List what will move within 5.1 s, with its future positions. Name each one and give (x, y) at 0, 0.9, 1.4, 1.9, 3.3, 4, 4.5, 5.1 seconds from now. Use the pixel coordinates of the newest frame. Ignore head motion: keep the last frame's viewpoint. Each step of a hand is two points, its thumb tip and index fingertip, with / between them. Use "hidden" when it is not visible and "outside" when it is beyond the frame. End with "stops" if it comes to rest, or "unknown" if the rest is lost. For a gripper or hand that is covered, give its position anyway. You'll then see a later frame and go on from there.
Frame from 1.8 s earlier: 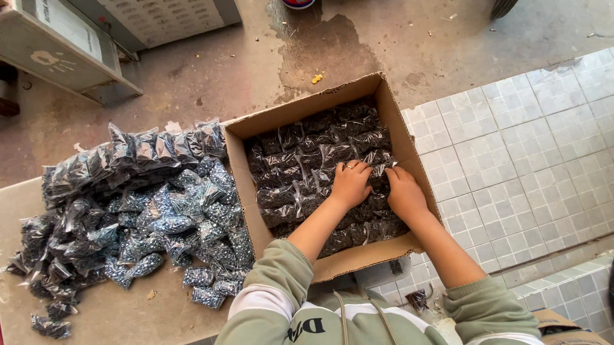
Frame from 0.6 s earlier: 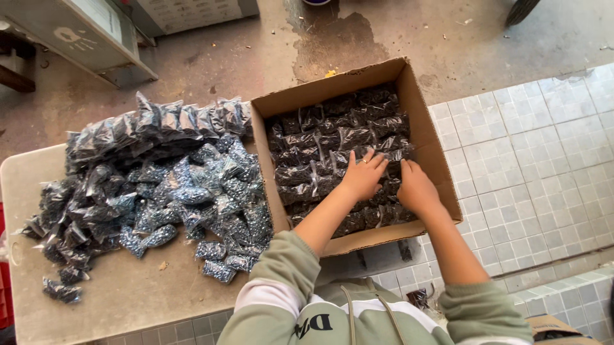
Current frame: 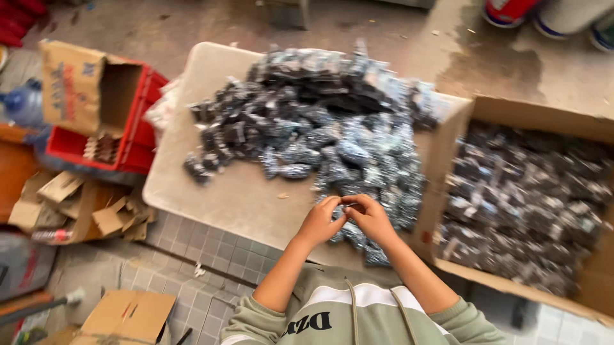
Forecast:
clear bag of black screws: (199, 170) (214, 184) (267, 205) (416, 205) (461, 213) hidden hidden hidden
clear bag of black screws: (212, 163) (212, 163) (212, 163) (212, 163) (212, 163) (212, 162) (226, 174) (334, 187)
left hand: (347, 216)/(345, 202) (213, 184)/(208, 176) (264, 201)/(266, 201) (389, 207)/(386, 178) (448, 220)/(452, 219) (218, 170)/(214, 165) (233, 178)/(226, 177) (330, 192)/(330, 182)
right hand: (348, 209)/(343, 198) (221, 194)/(232, 187) (282, 193)/(287, 198) (431, 223)/(431, 206) (452, 215)/(452, 219) (249, 188)/(253, 183) (236, 172)/(244, 174) (341, 195)/(342, 185)

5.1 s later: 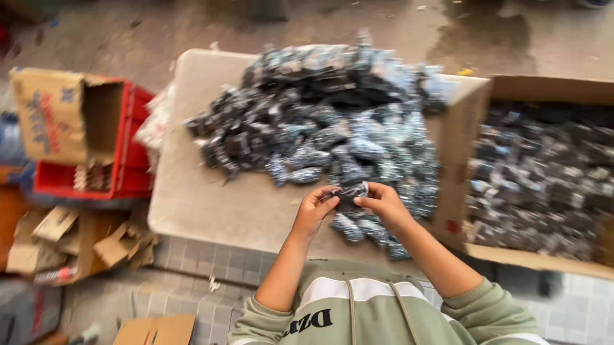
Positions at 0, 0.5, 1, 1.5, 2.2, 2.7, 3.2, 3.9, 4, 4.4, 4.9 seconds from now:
clear bag of black screws: (345, 195) (512, 204) (504, 203) (520, 208) hidden hidden hidden hidden hidden hidden hidden
clear bag of black screws: hidden hidden hidden hidden (236, 168) (240, 164) (276, 212) (449, 216) (483, 214) (542, 202) (527, 212)
left hand: (340, 199)/(338, 188) (493, 203)/(491, 192) (476, 201)/(470, 186) (497, 203)/(492, 191) (269, 186)/(269, 184) (233, 158)/(234, 149) (268, 208)/(265, 207) (426, 217)/(414, 201) (461, 218)/(447, 200) (521, 209)/(511, 187) (513, 212)/(506, 204)
right hand: (352, 201)/(351, 191) (503, 212)/(500, 203) (490, 209)/(494, 210) (515, 195)/(517, 203) (271, 196)/(277, 187) (239, 175)/(257, 175) (286, 215)/(293, 214) (456, 226)/(463, 216) (489, 225)/(496, 217) (550, 209)/(561, 197) (525, 217)/(537, 211)

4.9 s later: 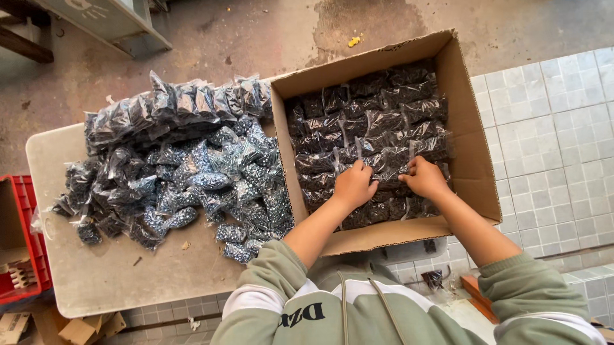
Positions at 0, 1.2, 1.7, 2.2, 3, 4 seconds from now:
clear bag of black screws: (110, 226) (110, 226) (122, 218) (140, 237) (227, 220) (420, 157)
left hand: (375, 182)/(369, 176) (187, 224)/(187, 220) (147, 212)/(143, 211) (170, 233)/(171, 233) (242, 220)/(238, 207) (406, 164)/(399, 153)
right hand: (400, 178)/(411, 168) (189, 229)/(188, 220) (139, 226)/(155, 204) (162, 238)/(171, 230) (247, 219)/(254, 207) (425, 163)/(439, 154)

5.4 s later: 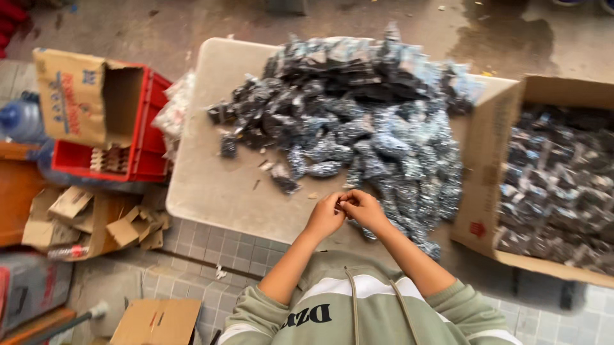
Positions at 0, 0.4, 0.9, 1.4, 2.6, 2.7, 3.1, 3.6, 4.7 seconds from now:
clear bag of black screws: (284, 180) (285, 180) (293, 189) (306, 190) (583, 250) (594, 252) outside outside hidden
left hand: (343, 210)/(348, 197) (276, 173)/(269, 163) (292, 183)/(287, 177) (297, 189)/(294, 182) (555, 247)/(549, 226) (570, 244)/(561, 224) outside (610, 242)/outside (364, 198)/(365, 194)
right hand: (343, 205)/(342, 202) (297, 192)/(303, 191) (308, 199)/(309, 195) (317, 195)/(322, 184) (565, 260)/(566, 246) (570, 266)/(570, 255) (612, 279)/outside (597, 280)/(593, 258) (365, 196)/(361, 185)

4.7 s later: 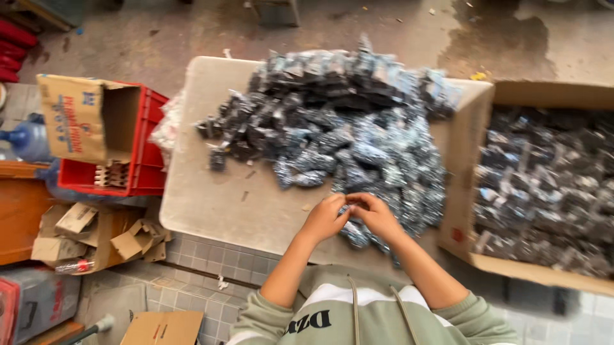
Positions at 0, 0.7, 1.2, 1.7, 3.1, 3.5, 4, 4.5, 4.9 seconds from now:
small clear bag of black screws: (218, 159) (226, 147) (238, 162) hidden (248, 211) (250, 215) stops
clear bag of black screws: hidden (252, 152) (256, 161) (278, 205) (293, 210) (306, 217) (375, 224) (494, 232) (458, 228)
left hand: (350, 210)/(351, 206) (238, 152)/(229, 144) (250, 166)/(242, 154) (274, 209)/(271, 201) (285, 225)/(284, 211) (302, 209)/(301, 209) (367, 222)/(366, 212) (485, 238)/(483, 223) (442, 222)/(439, 224)
right hand: (351, 208)/(347, 197) (248, 165)/(266, 146) (250, 169)/(266, 152) (279, 214)/(290, 199) (306, 220)/(301, 208) (316, 228)/(309, 221) (374, 234)/(384, 217) (493, 245)/(499, 229) (459, 231)/(463, 224)

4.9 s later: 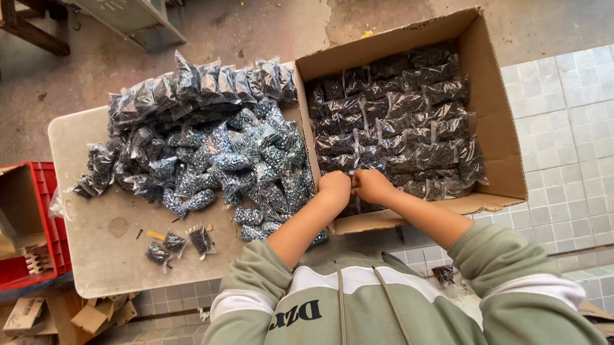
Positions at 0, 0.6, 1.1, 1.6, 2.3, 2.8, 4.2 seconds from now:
clear bag of black screws: (201, 241) (201, 241) (199, 237) (215, 237) (272, 206) (376, 183) hidden
left hand: (339, 189)/(338, 192) (348, 197)/(346, 185) (201, 241)/(196, 237) (214, 239)/(206, 227) (270, 216)/(266, 196) (365, 193)/(361, 180) (245, 222)/(244, 219)
right hand: (354, 192)/(356, 184) (358, 182)/(364, 180) (238, 246)/(242, 238) (222, 244)/(231, 240) (291, 212)/(296, 196) (382, 193)/(386, 181) (252, 230)/(249, 218)

